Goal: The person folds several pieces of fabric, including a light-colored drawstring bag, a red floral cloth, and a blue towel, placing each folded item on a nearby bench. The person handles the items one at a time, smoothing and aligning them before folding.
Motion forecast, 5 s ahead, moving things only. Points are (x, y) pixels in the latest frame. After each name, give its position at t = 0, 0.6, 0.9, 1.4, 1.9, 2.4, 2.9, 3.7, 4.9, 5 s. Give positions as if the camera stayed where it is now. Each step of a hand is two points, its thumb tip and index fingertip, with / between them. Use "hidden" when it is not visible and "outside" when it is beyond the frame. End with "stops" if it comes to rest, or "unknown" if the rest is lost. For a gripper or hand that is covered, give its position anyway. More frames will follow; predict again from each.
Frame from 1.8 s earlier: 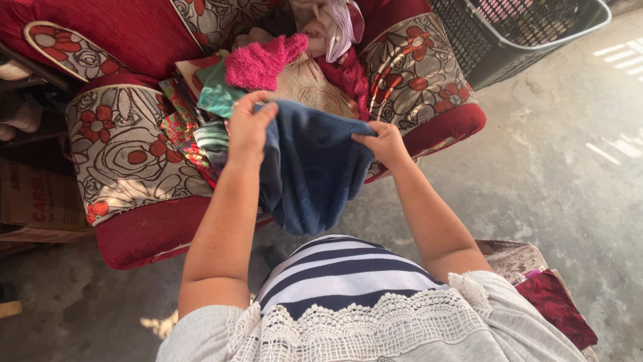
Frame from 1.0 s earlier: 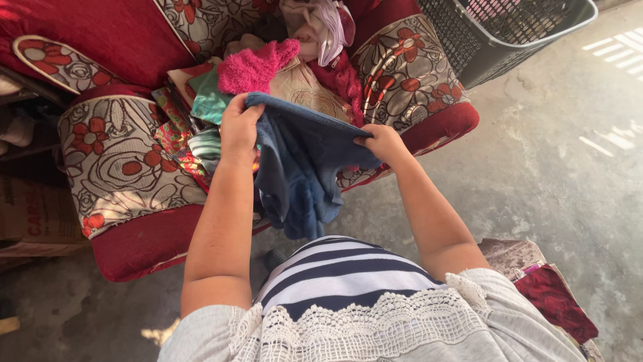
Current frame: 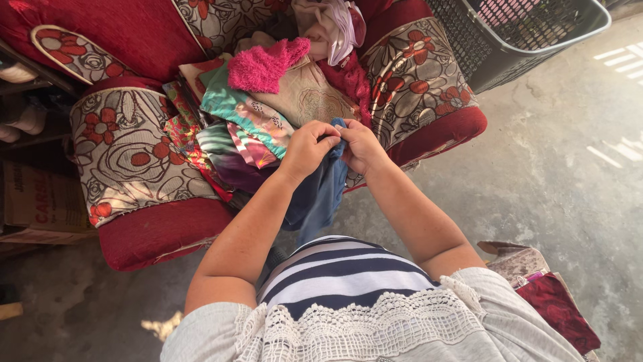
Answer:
blue towel: (320, 189) (316, 193) (311, 191) (318, 192) (314, 185) (312, 169) (297, 165) (296, 165) (305, 179) (301, 179)
left hand: (338, 140)/(336, 134) (323, 150)/(333, 144) (318, 149)/(323, 129) (315, 148)/(316, 143) (332, 126)/(328, 122) (300, 83)/(292, 81) (278, 79)/(270, 77) (241, 80)/(235, 83) (309, 126)/(308, 115) (306, 122)/(304, 112)
right hand: (338, 126)/(335, 123) (332, 136)/(338, 122) (327, 162)/(320, 145) (323, 157)/(326, 147) (329, 164)/(331, 154) (337, 159)/(344, 133) (328, 172)/(333, 160) (339, 151)/(341, 140) (320, 160)/(320, 154) (315, 172)/(318, 162)

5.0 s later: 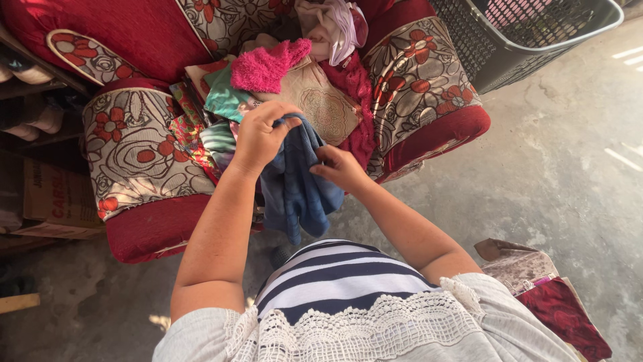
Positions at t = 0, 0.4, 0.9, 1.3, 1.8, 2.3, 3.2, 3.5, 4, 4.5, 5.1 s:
blue towel: (297, 179) (293, 179) (295, 187) (290, 188) (284, 188) (280, 188) (303, 185) (310, 194) (306, 174) (294, 171) (286, 172)
left hand: (300, 123)/(298, 113) (288, 117)/(284, 108) (292, 138)/(290, 129) (280, 143)/(279, 132) (263, 148)/(259, 138) (248, 134)/(242, 126) (296, 150)/(283, 115) (313, 154)/(308, 143) (285, 130)/(278, 121) (252, 122)/(241, 116) (241, 118)/(230, 116)
right hand: (314, 171)/(317, 161) (313, 181)/(317, 168) (313, 174)/(316, 157) (308, 180)/(309, 173) (313, 186)/(319, 175) (312, 189)/(320, 177) (318, 149)/(316, 142) (313, 151)/(321, 140) (346, 150)/(345, 138) (354, 146)/(353, 137) (351, 143)/(344, 139)

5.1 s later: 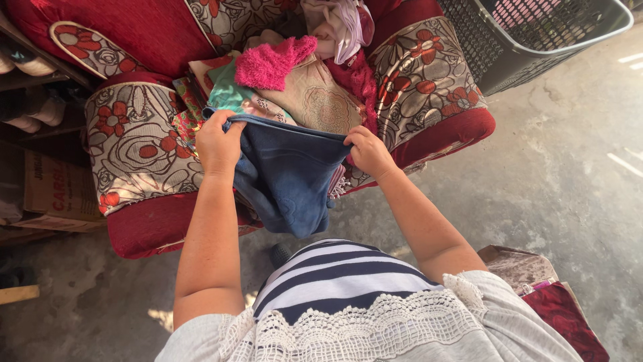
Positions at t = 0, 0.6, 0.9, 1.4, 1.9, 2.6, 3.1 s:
blue towel: (287, 173) (291, 173) (299, 172) (302, 176) (306, 163) (302, 148) (305, 156)
left hand: (244, 118)/(234, 116) (243, 118)/(232, 115) (247, 116)/(237, 115) (256, 131)/(247, 128) (251, 97)/(244, 94) (249, 60)/(244, 62) (314, 107)/(312, 94)
right hand: (353, 146)/(347, 142) (357, 137)/(368, 134) (365, 129)/(366, 124) (384, 142)/(383, 138) (395, 123)/(395, 117) (359, 118)/(362, 111) (332, 113)/(328, 106)

